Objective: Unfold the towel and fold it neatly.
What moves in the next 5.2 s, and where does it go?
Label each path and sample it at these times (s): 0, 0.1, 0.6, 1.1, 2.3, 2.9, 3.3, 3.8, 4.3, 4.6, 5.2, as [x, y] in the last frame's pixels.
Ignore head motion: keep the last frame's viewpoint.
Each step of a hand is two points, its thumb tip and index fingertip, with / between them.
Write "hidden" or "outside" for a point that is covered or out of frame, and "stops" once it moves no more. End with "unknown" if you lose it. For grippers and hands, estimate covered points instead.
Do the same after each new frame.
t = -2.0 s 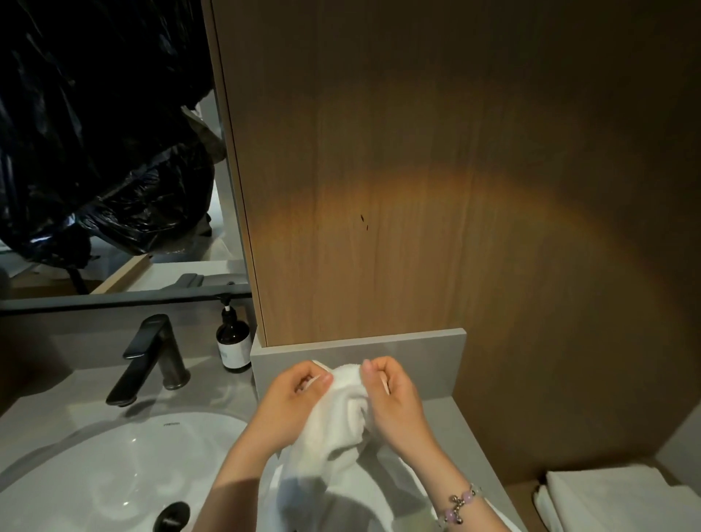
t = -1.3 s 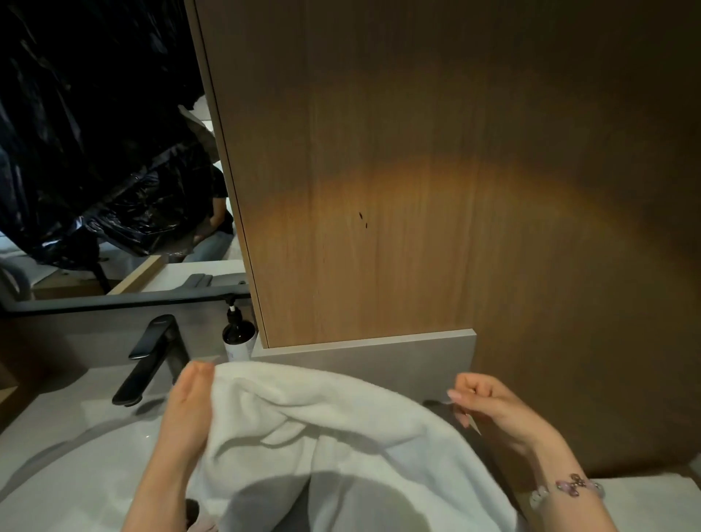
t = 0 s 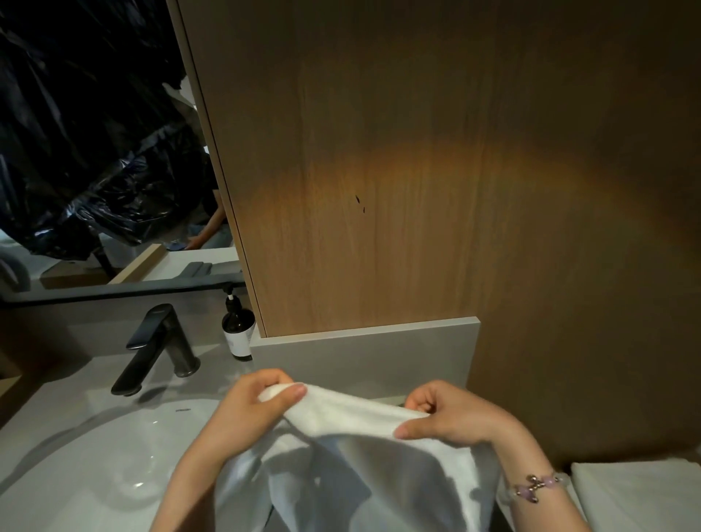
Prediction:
white towel: [356, 466] [350, 461] [356, 446] [365, 451] [348, 457] [337, 464] [302, 459] [342, 470] [342, 467] [345, 456] [373, 404]
left hand: [305, 384]/[296, 402] [286, 378]/[276, 398] [251, 401]/[239, 443] [239, 439]/[224, 461] [242, 481]/[223, 488] [183, 387]/[198, 389] [259, 347]/[268, 352] [339, 387]/[342, 380] unknown
right hand: [392, 432]/[411, 430] [407, 423]/[425, 428] [473, 330]/[457, 337] [552, 308]/[508, 312] [486, 326]/[471, 345] [443, 334]/[452, 378] [332, 396]/[335, 434] [354, 370]/[337, 395] [362, 385]/[346, 402] [372, 378]/[350, 386] [387, 270]/[362, 271]

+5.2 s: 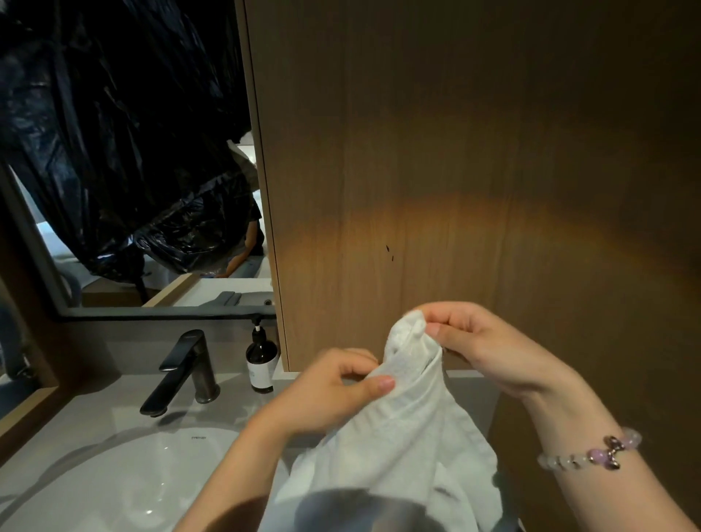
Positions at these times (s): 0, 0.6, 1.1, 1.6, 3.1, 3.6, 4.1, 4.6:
white towel: [394, 450] [387, 389] [416, 401] [476, 399] [414, 456] [400, 457] outside hidden
left hand: [400, 377]/[392, 396] [408, 266]/[387, 294] [440, 309]/[439, 319] [408, 418]/[378, 408] [283, 383]/[262, 405] [242, 372]/[239, 384] [210, 433]/[213, 448] outside
right hand: [414, 319]/[391, 318] [433, 232]/[418, 225] [423, 243]/[415, 244] [555, 224]/[536, 221] [565, 382]/[556, 385] [539, 330]/[536, 303] [625, 401]/[595, 373] unknown

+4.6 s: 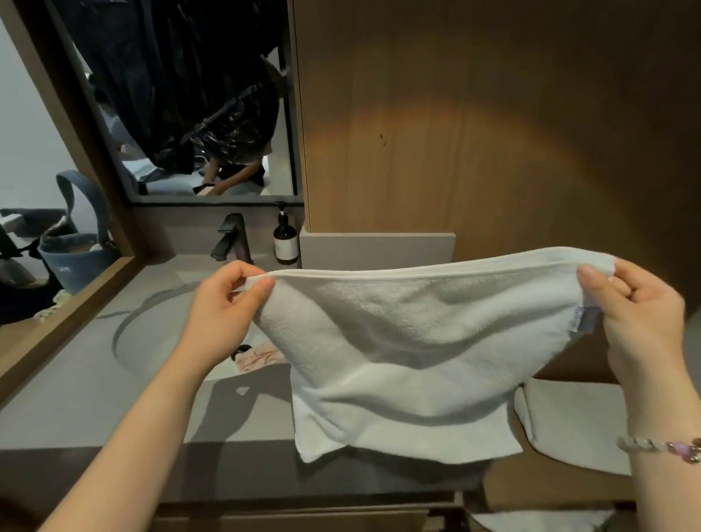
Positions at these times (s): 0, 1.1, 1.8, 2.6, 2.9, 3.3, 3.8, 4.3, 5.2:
white towel: [411, 356] [378, 333] [377, 340] [376, 340] [378, 336] [380, 358] [380, 359] [377, 334] [378, 339]
left hand: [269, 275]/[272, 283] [306, 286]/[307, 286] [312, 288]/[301, 293] [299, 302]/[298, 315] [303, 296]/[299, 314] [288, 330]/[287, 341] [321, 325]/[314, 312] [350, 300]/[323, 285] [298, 294]/[299, 307]
right hand: [587, 261]/[587, 250] [444, 289]/[443, 287] [437, 291]/[444, 293] [449, 314]/[456, 318] [454, 314]/[460, 315] [459, 332]/[467, 347] [424, 308]/[428, 305] [403, 303]/[415, 290] [401, 296]/[420, 285]

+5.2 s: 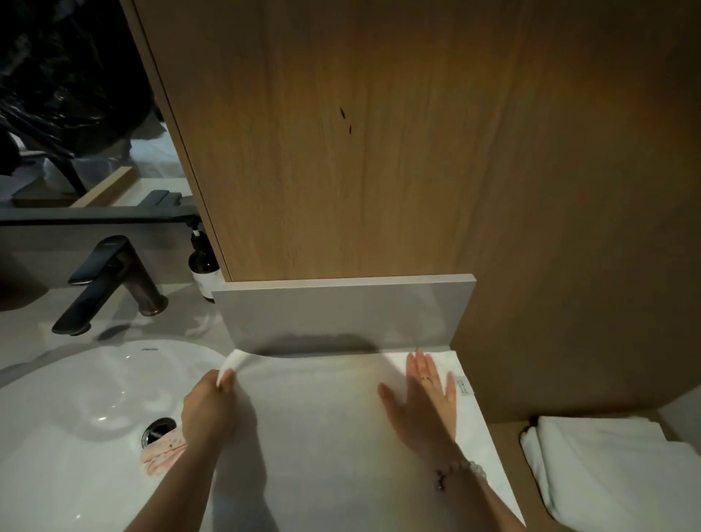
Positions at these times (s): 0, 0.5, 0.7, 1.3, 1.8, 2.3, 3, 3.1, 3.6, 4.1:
white towel: [350, 450] [354, 462] [353, 471] outside [367, 525] outside outside outside outside outside
left hand: [223, 370]/[227, 389] [315, 418]/[310, 395] [274, 422]/[271, 370] outside/[315, 489] [263, 522]/[242, 477] outside outside outside outside outside
right hand: [387, 378]/[416, 343] [345, 419]/[356, 421] [388, 418]/[398, 367] [362, 519]/[375, 445] [451, 491]/[472, 441] outside outside outside outside outside

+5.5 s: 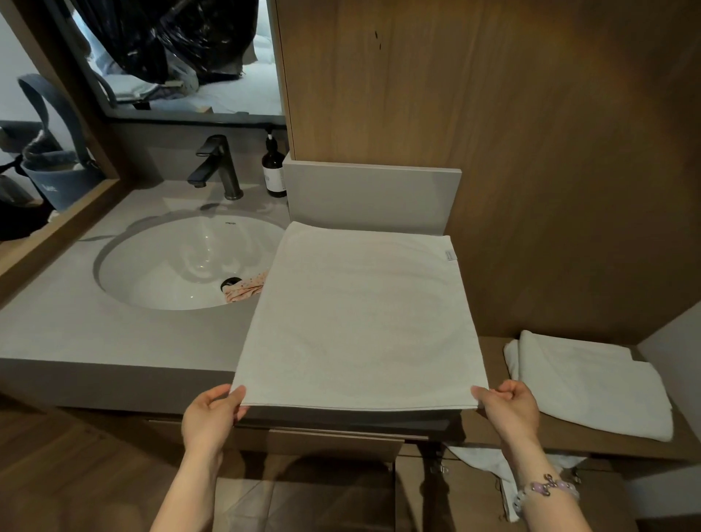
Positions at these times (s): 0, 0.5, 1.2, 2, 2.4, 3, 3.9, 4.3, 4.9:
white towel: [365, 318] [364, 319] [368, 316] [366, 316] [367, 307] [369, 279] [362, 278] [364, 278] [367, 271]
left hand: [243, 388]/[234, 386] [300, 350]/[285, 321] [268, 342]/[266, 325] [250, 373]/[251, 368] [252, 358]/[252, 332] [254, 289]/[254, 291] [276, 261]/[269, 275] [278, 262]/[272, 272] [305, 247]/[293, 240]
right hand: [476, 390]/[494, 391] [390, 352]/[399, 321] [465, 345]/[485, 327] [486, 387]/[497, 398] [484, 366]/[480, 342] [477, 299]/[474, 306] [457, 276]/[458, 292] [454, 273]/[455, 285] [408, 253]/[420, 248]

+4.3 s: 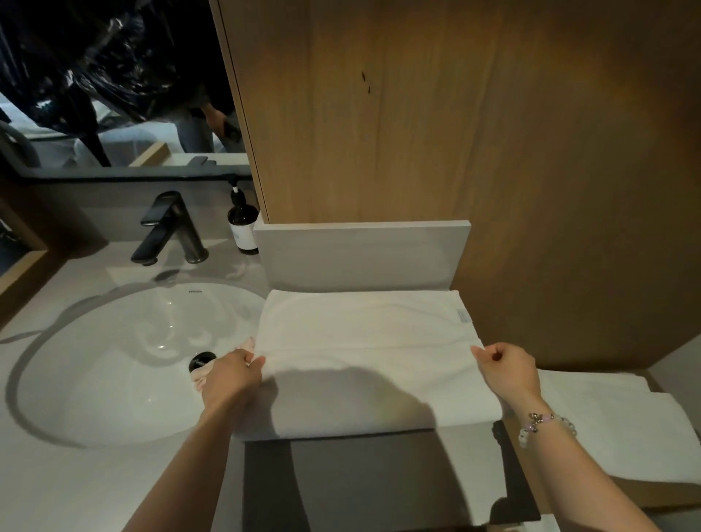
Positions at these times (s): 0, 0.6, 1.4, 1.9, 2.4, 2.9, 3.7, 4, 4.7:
white towel: [367, 362] [373, 362] [371, 363] [372, 364] [368, 362] [370, 368] [371, 356] [375, 357] [379, 396]
left hand: [258, 353]/[251, 363] [291, 338]/[275, 325] [362, 384]/[340, 341] [301, 375]/[272, 347] [273, 346]/[247, 337] [269, 303]/[260, 303] [268, 284]/[266, 293] [259, 299]/[258, 305] [270, 365]/[254, 383]
right hand: [474, 345]/[477, 359] [424, 340]/[433, 322] [402, 389]/[401, 341] [431, 383]/[446, 331] [450, 324]/[466, 298] [451, 300]/[453, 301] [469, 285]/[466, 287] [478, 302]/[479, 296] [488, 374]/[504, 385]

